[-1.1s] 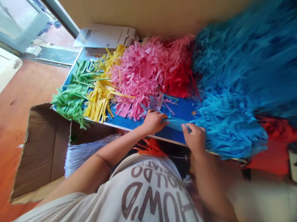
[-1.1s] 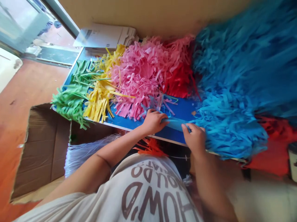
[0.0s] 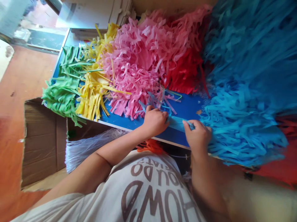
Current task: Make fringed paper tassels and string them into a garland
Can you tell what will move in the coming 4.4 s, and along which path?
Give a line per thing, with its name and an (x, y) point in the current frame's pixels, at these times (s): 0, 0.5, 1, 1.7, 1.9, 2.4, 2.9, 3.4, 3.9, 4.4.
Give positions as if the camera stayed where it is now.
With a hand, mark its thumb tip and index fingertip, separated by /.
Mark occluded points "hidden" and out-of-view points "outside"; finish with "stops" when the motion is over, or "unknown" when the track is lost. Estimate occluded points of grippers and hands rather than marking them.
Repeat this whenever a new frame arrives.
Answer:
light blue fringed paper tassel: (176, 123) (176, 123) (178, 120) (169, 126) (176, 130) (176, 129) (173, 128) (171, 126) (172, 126) (178, 127)
left hand: (167, 120)/(164, 119) (169, 126)/(169, 125) (173, 123)/(169, 120) (139, 120)/(142, 115) (162, 137)/(168, 135) (171, 131)/(174, 121) (169, 129)/(165, 127) (166, 121)/(161, 122) (166, 121)/(165, 117) (163, 129)/(167, 128)
right hand: (184, 120)/(187, 122) (181, 132)/(179, 130) (186, 124)/(183, 124) (182, 134)/(181, 134) (178, 137)/(179, 136) (180, 130)/(181, 124) (178, 128)/(179, 130) (179, 124)/(181, 128) (181, 123)/(184, 122) (185, 141)/(184, 134)

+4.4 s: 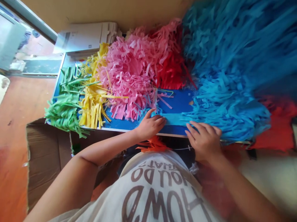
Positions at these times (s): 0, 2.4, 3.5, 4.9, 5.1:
light blue fringed paper tassel: (175, 119) (169, 118) (169, 117) (171, 122) (171, 122)
left hand: (162, 124)/(166, 123) (162, 123)/(157, 121) (163, 120)/(164, 121) (161, 123)/(160, 123) (161, 122)/(159, 121)
right hand: (184, 131)/(182, 125) (174, 115)/(176, 115) (172, 119)/(173, 110) (182, 123)/(182, 125) (181, 121)/(182, 123)

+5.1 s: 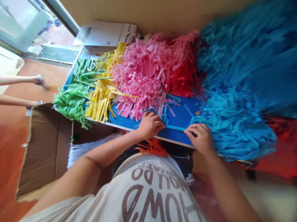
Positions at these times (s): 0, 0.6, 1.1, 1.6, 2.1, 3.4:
left hand: (166, 126)/(163, 125) (167, 125)/(166, 123) (167, 127)/(166, 127) (171, 125)/(168, 125) (164, 127)/(162, 127) (168, 131)/(170, 130)
right hand: (185, 129)/(186, 131) (184, 126)/(185, 126) (180, 130)/(179, 130) (175, 126)/(175, 126) (184, 130)/(183, 133) (175, 129)/(173, 132)

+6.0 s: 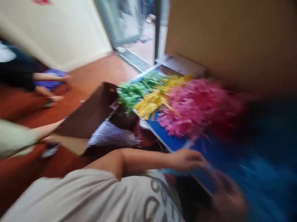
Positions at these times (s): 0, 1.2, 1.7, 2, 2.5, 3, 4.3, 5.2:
light blue fringed paper tassel: (204, 168) (212, 177) (212, 179) (212, 179) (211, 183) (211, 183) (209, 183) (199, 181)
left hand: (213, 173)/(207, 174) (214, 179)/(211, 180) (217, 183)/(213, 180) (214, 181)/(214, 181) (215, 185)/(213, 184) (214, 185)/(210, 184) (213, 185)/(208, 184) (207, 190)/(203, 185)

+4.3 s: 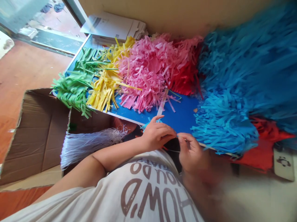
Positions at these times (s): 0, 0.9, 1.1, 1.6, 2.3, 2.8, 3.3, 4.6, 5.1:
light blue fringed paper tassel: (174, 136) (169, 139) (152, 140) (166, 158) (159, 150) (157, 150) (169, 141) (147, 134) (154, 135)
thin white ribbon string: (173, 150) (173, 150) (173, 150) (191, 157) (235, 205) outside (180, 125) (212, 161) (177, 142)
left hand: (177, 136)/(175, 137) (175, 142)/(172, 140) (165, 135)/(163, 135) (190, 165)/(183, 163) (179, 148)/(174, 148) (177, 152)/(173, 153) (176, 128)/(171, 126) (165, 150)/(165, 150) (201, 70)/(202, 70)
right hand: (181, 137)/(178, 137) (189, 141)/(187, 141) (189, 150)/(188, 149) (195, 163)/(193, 159) outside unknown

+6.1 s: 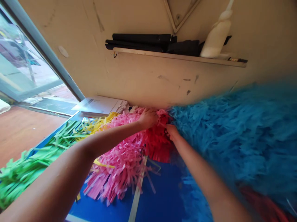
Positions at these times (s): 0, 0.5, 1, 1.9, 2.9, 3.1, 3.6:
left hand: (158, 121)/(156, 121) (165, 128)/(162, 124) (161, 127)/(160, 126) (161, 127)/(161, 125) (160, 126)/(162, 124) (162, 127)/(163, 127) (160, 124)/(162, 123)

